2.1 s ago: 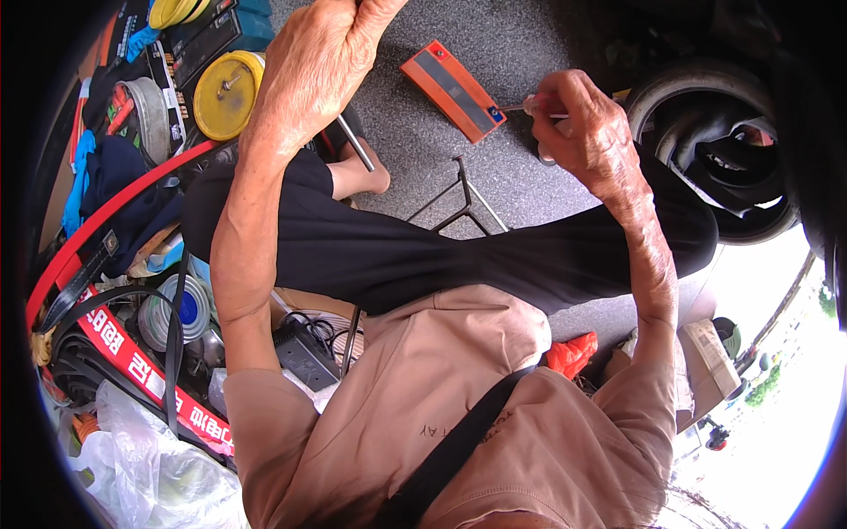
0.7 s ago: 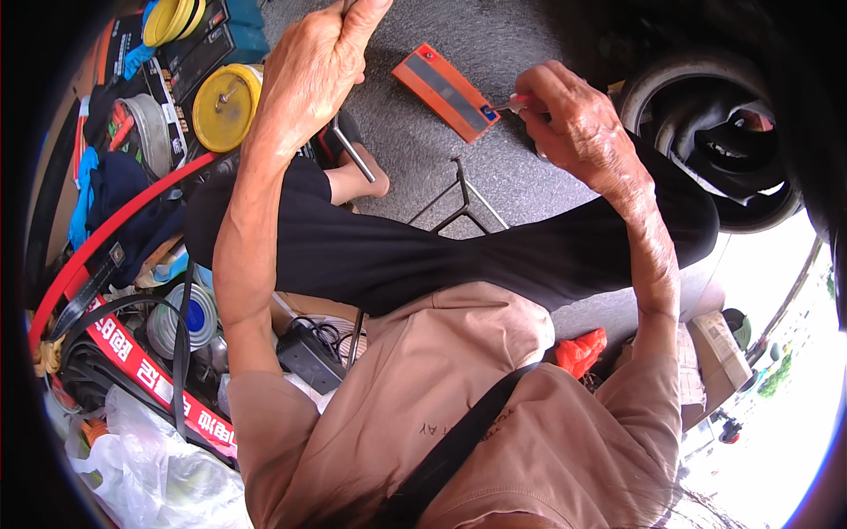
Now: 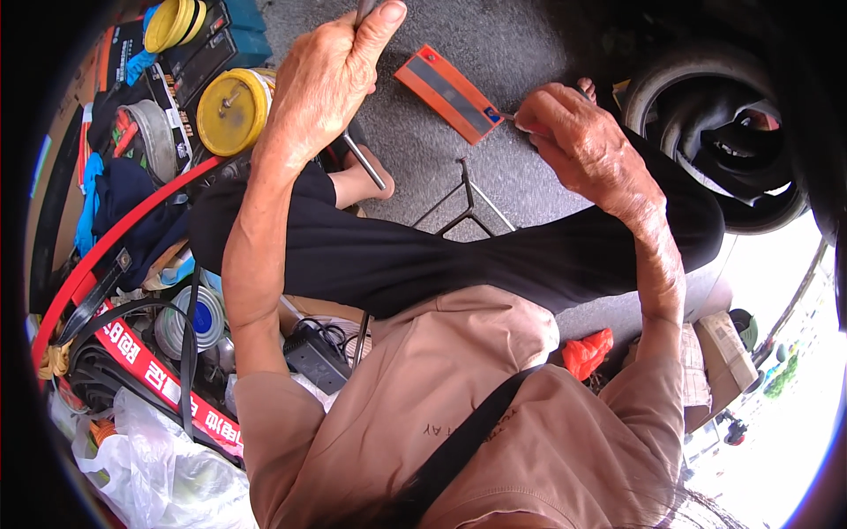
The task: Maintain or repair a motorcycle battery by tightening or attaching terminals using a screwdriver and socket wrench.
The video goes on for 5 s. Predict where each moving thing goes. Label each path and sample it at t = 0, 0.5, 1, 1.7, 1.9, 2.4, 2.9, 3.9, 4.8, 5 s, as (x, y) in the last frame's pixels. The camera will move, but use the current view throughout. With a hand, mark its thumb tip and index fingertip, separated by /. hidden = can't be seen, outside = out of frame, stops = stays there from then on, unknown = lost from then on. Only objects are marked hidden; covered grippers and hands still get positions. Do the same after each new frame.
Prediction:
metal T-handle socket wrench: (339, 86) (393, 59) (435, 76) (442, 115) (422, 112) (452, 127) (449, 126) (475, 128) (276, 59) (273, 68)
left hand: (404, 1)/(368, 63) (404, 39)/(406, 86) (464, 93)/(463, 85) (459, 94)/(460, 82) (436, 80)/(436, 70) (474, 102)/(471, 94) (470, 92)/(463, 85) (483, 89)/(473, 89) outside outside
right hand: (550, 139)/(536, 122) (493, 111)/(479, 81) (472, 100)/(471, 75) (468, 78)/(473, 70) (450, 73)/(453, 64) (487, 95)/(486, 74) (472, 90)/(485, 77) (498, 84)/(503, 84) (517, 112)/(527, 95) (516, 114)/(527, 98)

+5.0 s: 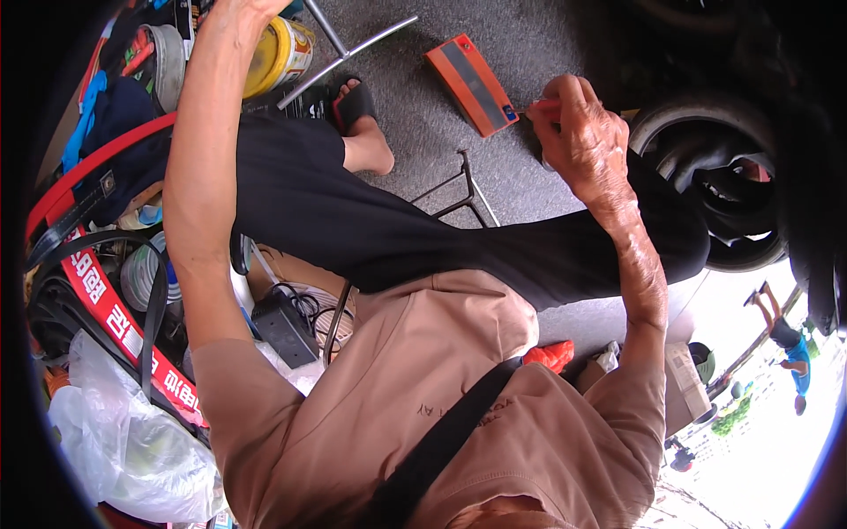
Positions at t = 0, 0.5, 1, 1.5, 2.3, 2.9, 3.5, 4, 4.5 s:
red-handled screwdriver: (540, 107) (532, 47) (519, 41) (509, 31) (480, 21) (491, 24) (501, 28) (509, 31) (506, 35)
metal T-handle socket wrench: (315, 13) (292, 13) (274, 17) (283, 11) (278, 12) outside (313, 2) (318, 5) (325, 10)
right hand: (538, 112)/(554, 100) (532, 52)/(556, 38) (515, 47)/(535, 33) (514, 34)/(524, 20) (473, 18)/(507, 15) (488, 28)/(503, 15) (501, 29)/(515, 8) (506, 29)/(520, 15) (498, 36)/(517, 20)

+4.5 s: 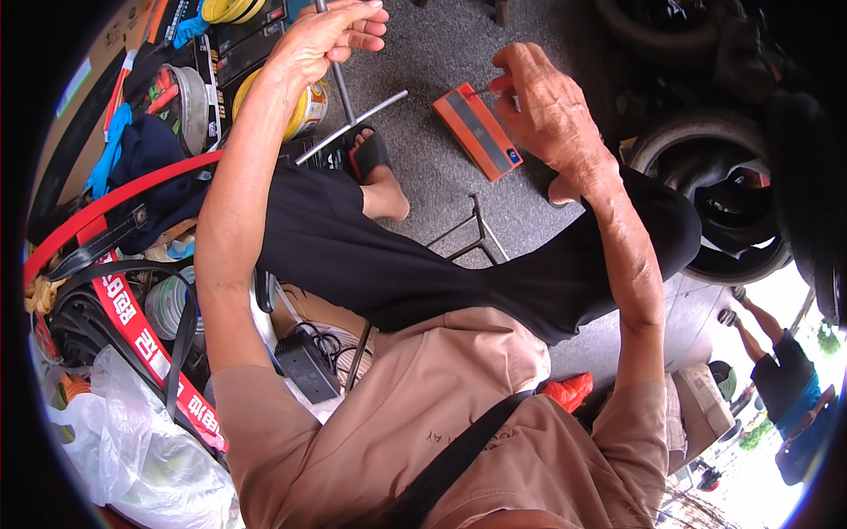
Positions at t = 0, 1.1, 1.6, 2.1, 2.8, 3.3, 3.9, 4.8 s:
metal T-handle socket wrench: (336, 66) (339, 71) (338, 71) (339, 69) (341, 69) (340, 71) (345, 66) (423, 108)
left hand: (371, 9)/(374, 20) (376, 7)/(378, 20) (377, 9)/(379, 22) (377, 10)/(379, 23) (379, 11)/(382, 23) (379, 11)/(381, 25) (383, 11)/(386, 26) (470, 71)/(462, 105)
right hand: (492, 86)/(507, 69) (495, 86)/(515, 74) (501, 87)/(519, 82) (509, 84)/(527, 71) (508, 77)/(519, 62) (502, 80)/(522, 57) (499, 83)/(516, 69) (513, 87)/(525, 71)

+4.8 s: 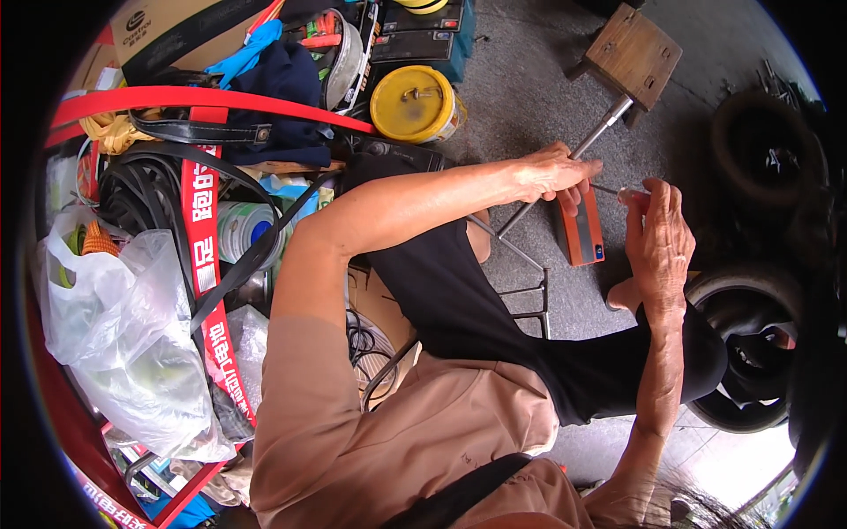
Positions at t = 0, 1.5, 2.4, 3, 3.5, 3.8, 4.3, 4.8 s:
red-handled screwdriver: (626, 196) (552, 148) (550, 144) (559, 141) (530, 132) (526, 139) (529, 139) (530, 152)
metal T-handle socket wrench: (553, 180) (527, 127) (522, 125) (538, 107) (505, 104) (505, 107) (511, 106) (514, 122)
left hand: (605, 168)/(584, 192) (566, 77)/(570, 100) (563, 70)/(566, 96) (584, 72)/(581, 103) (548, 67)/(548, 93) (540, 69)/(543, 95) (546, 70)/(547, 97) (552, 82)/(549, 108)
right hand: (634, 200)/(649, 191) (608, 173)/(598, 181) (587, 177)/(596, 184) (573, 176)/(589, 178) (572, 215)/(575, 214) (569, 210)/(576, 211) (563, 204)/(575, 202) (586, 239)/(588, 249)

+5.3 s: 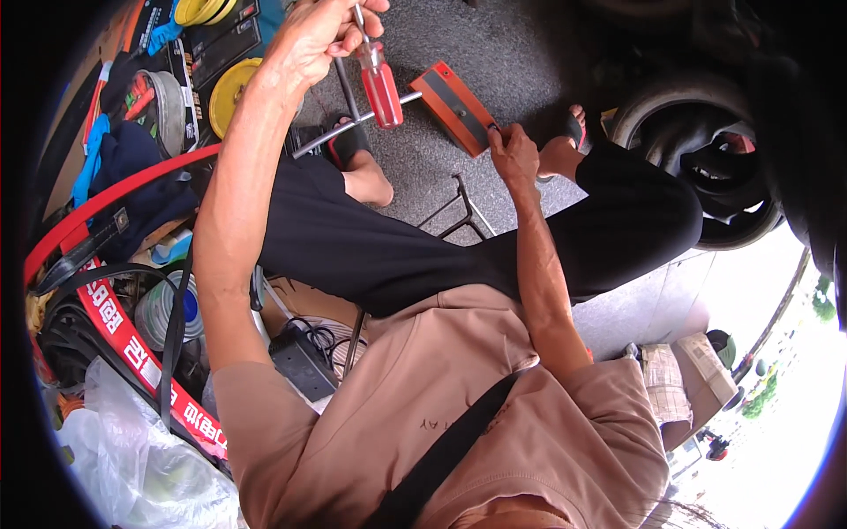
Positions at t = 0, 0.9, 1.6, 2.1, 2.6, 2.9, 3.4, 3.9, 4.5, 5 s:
red-handled screwdriver: (373, 63) (399, 73) (588, 98) (563, 133) (553, 138) (556, 136) (556, 125) (541, 131) (544, 124) (546, 120)
metal T-handle socket wrench: (339, 66) (366, 75) (374, 76) stops
left hand: outside/(376, 12) (390, 2)/(402, 29) outside/(418, 28) outside/(411, 27) outside/(413, 28) outside/(411, 26) outside/(416, 25) stops
right hand: (495, 131)/(503, 141) (493, 123)/(505, 132) (592, 106)/(598, 94) (580, 141)/(576, 123) (568, 150)/(562, 134) (565, 141)/(565, 132) (559, 125)/(581, 114) (531, 131)/(557, 134) (546, 122)/(563, 113) (553, 120)/(567, 112)

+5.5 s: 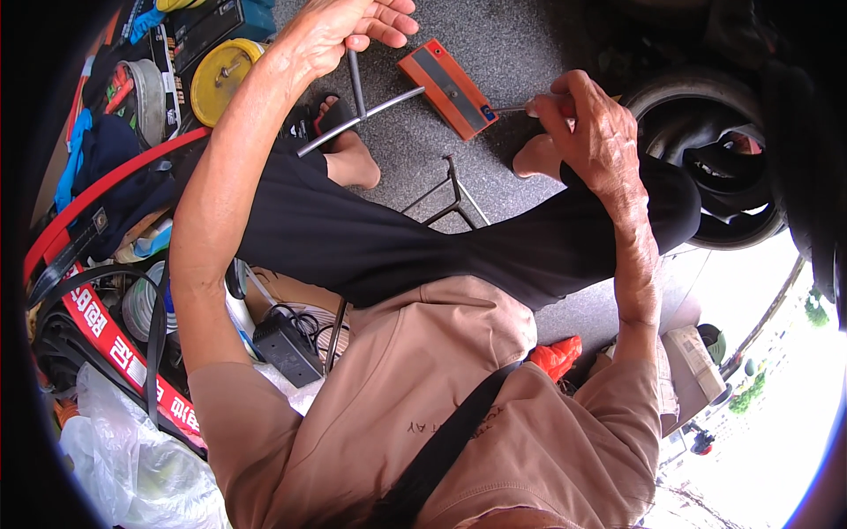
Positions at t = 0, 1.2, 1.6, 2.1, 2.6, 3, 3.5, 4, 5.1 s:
red-handled screwdriver: (539, 107) (540, 104) (545, 108) (540, 105) (537, 105) (537, 105) (538, 104) (543, 104) (389, 47)
right hand: (545, 107)/(565, 98) (538, 103)/(574, 104) (540, 102)/(573, 95) (534, 105)/(559, 98) (551, 116)/(566, 105) (550, 113)/(568, 103) (545, 106)/(562, 96) (551, 109)/(569, 95) (489, 95)/(496, 98)

